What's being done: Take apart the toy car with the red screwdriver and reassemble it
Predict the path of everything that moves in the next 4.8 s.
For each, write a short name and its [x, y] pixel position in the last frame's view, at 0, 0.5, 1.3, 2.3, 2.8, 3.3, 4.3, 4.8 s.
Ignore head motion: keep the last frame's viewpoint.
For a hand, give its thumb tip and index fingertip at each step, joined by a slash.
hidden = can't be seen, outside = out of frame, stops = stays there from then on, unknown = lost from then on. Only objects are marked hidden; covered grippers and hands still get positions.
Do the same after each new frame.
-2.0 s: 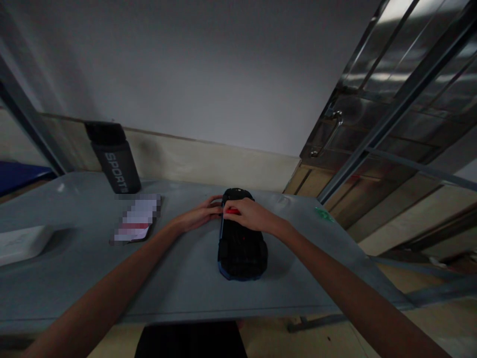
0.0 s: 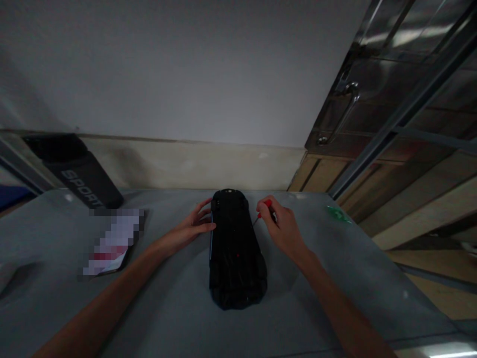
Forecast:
right hand: [260, 205]/[259, 213] [262, 205]/[259, 213] [261, 207]/[259, 212] [260, 207]/[260, 213] [258, 206]/[259, 211] [258, 208]/[255, 206] [259, 208]/[252, 204] [259, 211]/[250, 204]

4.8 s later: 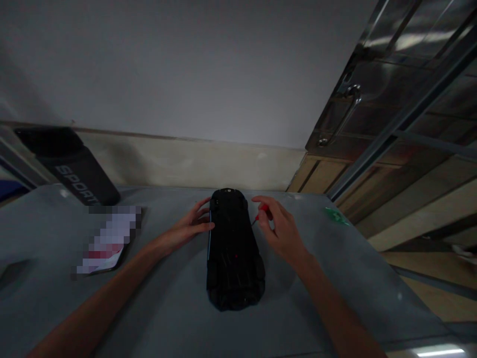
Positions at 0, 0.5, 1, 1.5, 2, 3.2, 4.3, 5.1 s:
red screwdriver: [262, 211] [264, 212] [265, 215] [264, 213] [267, 213] [218, 211] [215, 212] [213, 212]
right hand: [259, 212]/[249, 205] [257, 212]/[250, 207] [258, 212]/[250, 209] [260, 212]/[250, 205] [259, 210]/[252, 208] [214, 216]/[204, 213] [209, 214]/[204, 213] [210, 215]/[206, 216]

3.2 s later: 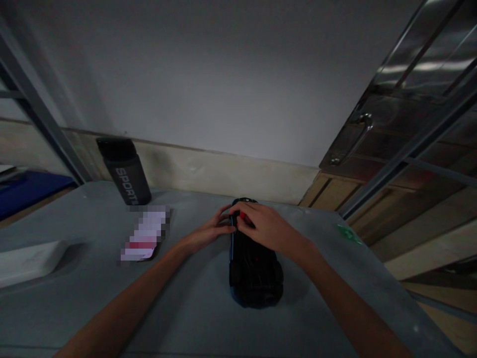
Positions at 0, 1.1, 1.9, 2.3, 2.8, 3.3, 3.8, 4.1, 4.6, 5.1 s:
red screwdriver: [242, 216] [240, 216] [239, 215] [238, 216] [238, 219] [237, 219] [283, 210] [272, 226] hidden hidden
left hand: [235, 229]/[235, 206] [235, 230]/[237, 208] [235, 230]/[236, 208] [234, 230]/[236, 208] [233, 229]/[236, 210] [233, 230]/[238, 210] [236, 228]/[236, 204] [226, 213]/[229, 202] [223, 223]/[229, 218] [223, 222]/[229, 218]
right hand: [239, 219]/[230, 217] [234, 217]/[229, 216] [235, 219]/[231, 219] [233, 221]/[230, 221] [234, 220]/[229, 217] [234, 218]/[229, 217] [274, 207]/[269, 206] [268, 226]/[268, 223] stops

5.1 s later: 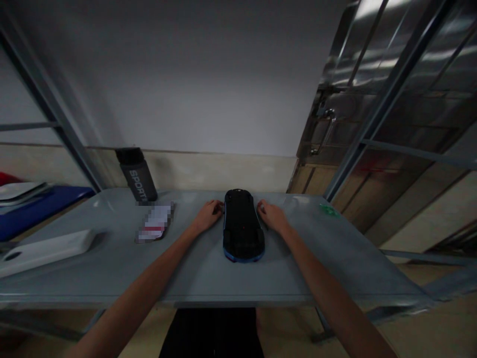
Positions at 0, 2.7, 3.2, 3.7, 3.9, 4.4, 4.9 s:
red screwdriver: hidden [263, 217] [263, 217] [263, 217] [266, 213] [264, 204] [269, 193]
left hand: [220, 212]/[225, 208] [219, 212]/[224, 210] [219, 213]/[225, 210] [219, 200]/[223, 194] [230, 207]/[224, 193] stops

